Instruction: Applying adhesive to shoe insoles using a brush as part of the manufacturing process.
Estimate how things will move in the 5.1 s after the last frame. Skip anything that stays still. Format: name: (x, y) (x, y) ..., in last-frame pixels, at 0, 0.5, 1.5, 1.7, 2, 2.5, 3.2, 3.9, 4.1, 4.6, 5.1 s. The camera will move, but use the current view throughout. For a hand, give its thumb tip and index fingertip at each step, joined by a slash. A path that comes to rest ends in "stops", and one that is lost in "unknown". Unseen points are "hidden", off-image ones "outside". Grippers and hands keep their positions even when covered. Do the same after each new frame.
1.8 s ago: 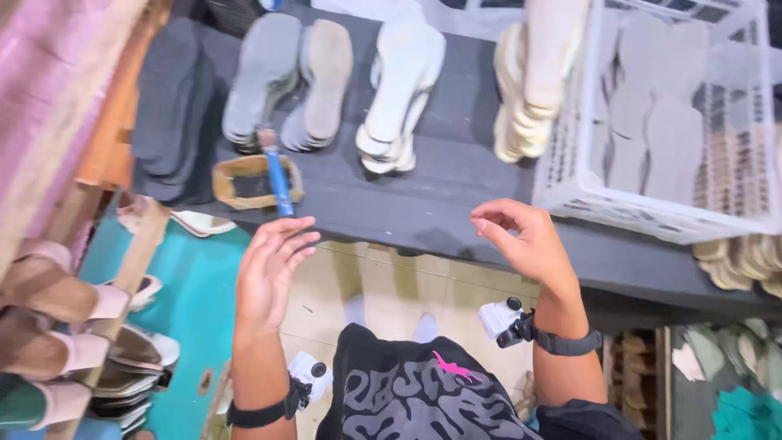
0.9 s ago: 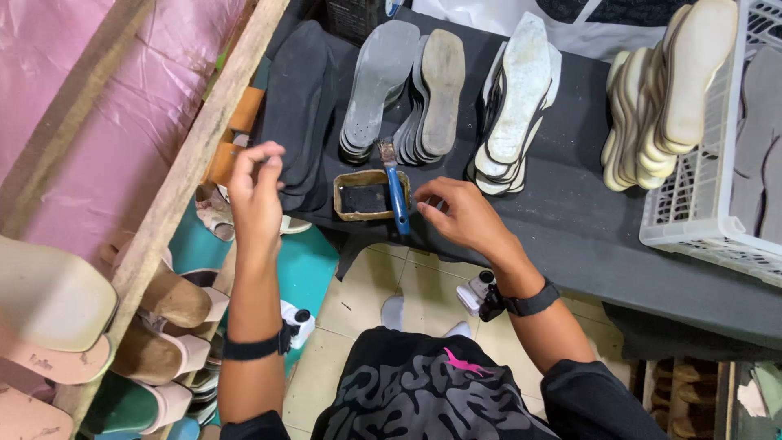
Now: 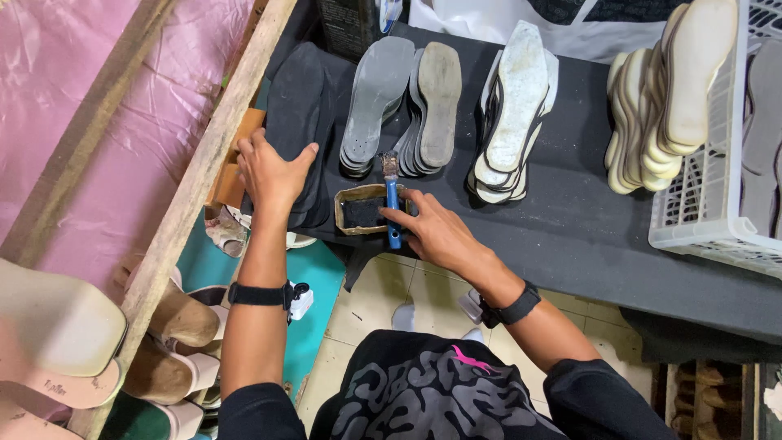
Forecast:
black insole: (295, 112) (300, 112) (311, 104) (296, 127) (317, 177) (318, 189) (319, 206) (320, 203) (323, 204) (329, 204) (341, 200)
blue-handled brush: (392, 202) (397, 202) (402, 192) (418, 191) (435, 196) (435, 199) (413, 216) stops
left hand: (314, 150)/(261, 131) (307, 140)/(266, 133) (311, 157)/(280, 141) (314, 185)/(302, 165) (331, 207)/(321, 177) (336, 234)/(324, 193) (332, 235)/(317, 189) (332, 229)/(319, 189) (333, 227)/(320, 189) (336, 219)/(322, 184) (334, 208)/(338, 183)
right hand: (405, 241)/(382, 211) (408, 240)/(387, 211) (401, 214)/(399, 200) (417, 210)/(417, 198) (435, 212)/(437, 202) (440, 207)/(433, 199) (414, 228)/(410, 219) (415, 221)/(414, 214) (418, 218)/(417, 210) (415, 214)/(414, 206) (419, 220)/(417, 211)

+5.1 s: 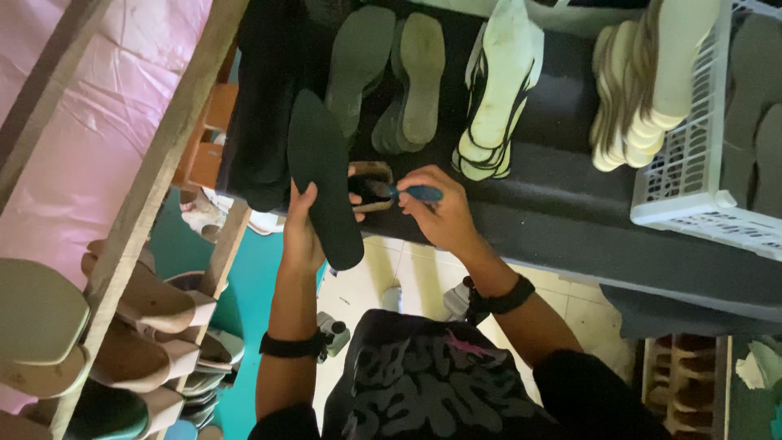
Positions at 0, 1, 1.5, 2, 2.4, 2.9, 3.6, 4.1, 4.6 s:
black insole: (321, 177) (384, 197) (485, 206) (629, 231) (680, 242) (674, 255) (649, 261) (674, 275) (669, 276)
blue-handled brush: (407, 192) (496, 184) (622, 200) outside outside outside outside outside outside
left hand: (313, 187)/(318, 159) (349, 195)/(397, 202) (457, 192)/(500, 212) (613, 219)/(635, 217) (671, 238)/(678, 230) (672, 252)/(675, 237) (626, 252)/(646, 255) (654, 262)/(682, 279) (654, 264)/(671, 283)
right hand: (406, 197)/(404, 188) (504, 187)/(506, 177) (623, 203)/(628, 193) outside outside outside outside outside outside

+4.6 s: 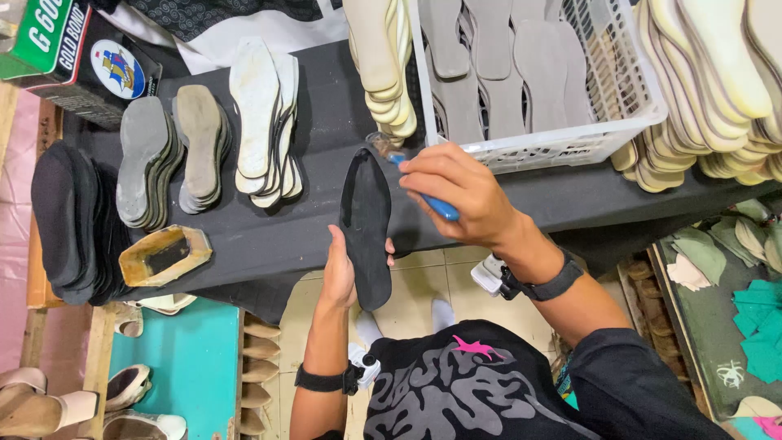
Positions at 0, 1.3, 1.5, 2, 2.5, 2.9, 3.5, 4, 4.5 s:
blue-handled brush: (414, 178) (408, 189) (407, 207) (413, 194) (426, 209) (403, 217) (400, 213) (412, 196) (415, 229)
left hand: (329, 225)/(381, 232) (327, 224)/(384, 222) (326, 227)/(378, 223) (328, 227)/(382, 215) (329, 216)/(379, 218) (326, 204)/(375, 201) (326, 200)/(375, 196) (315, 202)/(371, 193) (320, 200)/(382, 194)
right hand: (412, 197)/(404, 183) (409, 201)/(401, 190) (421, 231)/(398, 215) (415, 213)/(404, 200) (427, 223)/(418, 210) (405, 231)/(394, 221) (405, 227)/(392, 219) (409, 210)/(405, 198) (413, 238)/(406, 226)

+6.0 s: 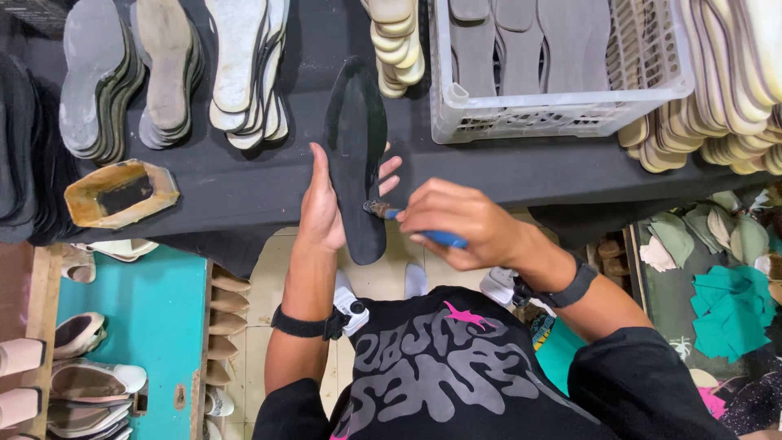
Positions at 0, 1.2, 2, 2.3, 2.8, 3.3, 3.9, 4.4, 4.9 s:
black insole: (357, 159) (356, 158) (370, 155) (377, 140) (379, 121) (364, 112) (350, 113) (283, 107) (196, 91)
blue-handled brush: (415, 224) (402, 199) (423, 178) (414, 198) (443, 183) (428, 209) (416, 215) (348, 215) (238, 210)
left hand: (310, 145)/(375, 137) (315, 145)/(365, 137) (347, 142)/(373, 127) (350, 137)/(371, 113) (348, 123)/(371, 99) (332, 118)/(356, 93) (317, 120)/(341, 94) (251, 118)/(275, 93) (163, 102)/(188, 75)
right hand: (415, 239)/(408, 228) (408, 218)/(394, 202) (418, 193)/(416, 179) (416, 220)/(407, 202) (435, 199)/(439, 186) (426, 224)/(425, 212) (417, 230)/(411, 216) (348, 228)/(338, 216) (241, 223)/(225, 212)

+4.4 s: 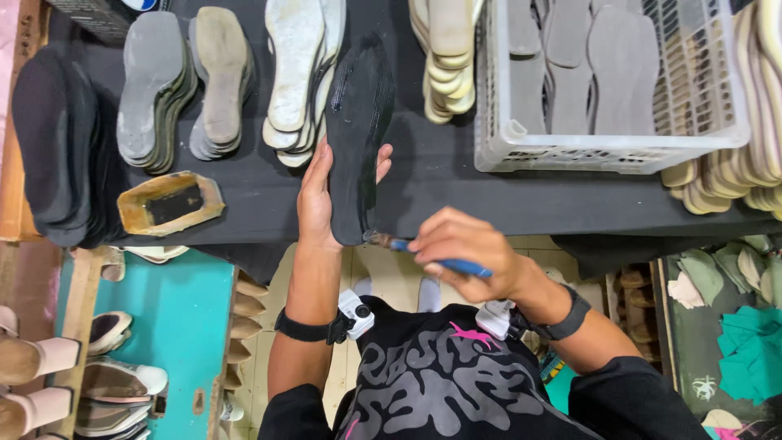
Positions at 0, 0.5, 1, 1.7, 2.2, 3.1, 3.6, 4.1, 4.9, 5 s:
black insole: (357, 137) (273, 116) (213, 106) (200, 108) (186, 104) (197, 112) (239, 147) (266, 186) (270, 203) (266, 196)
blue-handled brush: (428, 254) (319, 242) (254, 246) (257, 244) (242, 251) (245, 273) (276, 243) (258, 189) (222, 200) (216, 215)
left hand: (327, 146)/(349, 122) (241, 125)/(266, 99) (183, 117)/(211, 94) (166, 123)/(196, 92) (165, 132)/(175, 96) (176, 151)/(188, 110) (201, 173)/(221, 130) (217, 184)/(272, 163) (226, 194)/(282, 167) (224, 193)/(279, 168)
right hand: (425, 266)/(420, 256) (319, 254)/(308, 244) (255, 255)/(239, 246) (257, 257)/(241, 247) (247, 263)/(235, 251) (246, 278)/(236, 270) (275, 249)/(275, 238) (260, 191)/(255, 178) (227, 204)/(207, 195) (220, 224)/(200, 213)

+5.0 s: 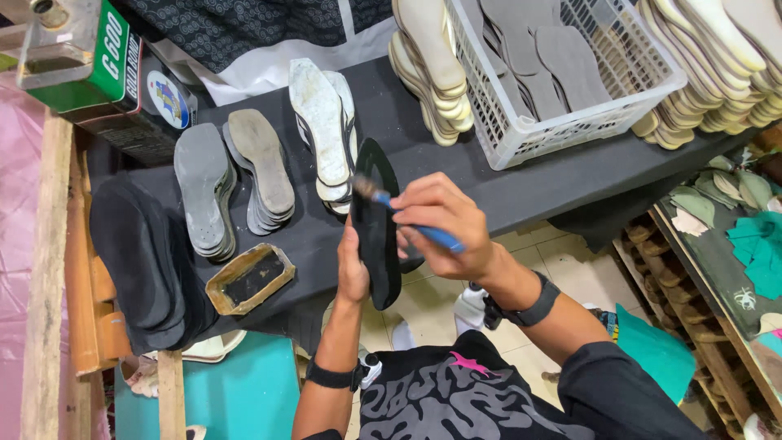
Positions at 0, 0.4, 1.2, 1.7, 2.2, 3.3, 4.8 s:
black insole: (376, 224) (390, 234) (377, 233) (374, 233) (372, 234) (368, 226) (365, 213)
blue-handled brush: (408, 214) (426, 200) (405, 249) (398, 258) (398, 264) (392, 258) (400, 198)
left hand: (347, 229)/(376, 200) (356, 234)/(383, 206) (317, 241)/(369, 209) (306, 240)/(365, 203) (298, 231)/(365, 199) (300, 223)/(365, 195) (300, 218)/(368, 194)
right hand: (404, 226)/(403, 212) (423, 212)/(423, 201) (408, 262)/(399, 252) (401, 271)/(390, 261) (401, 275)/(388, 265) (400, 266)/(386, 259) (398, 202)/(394, 193)

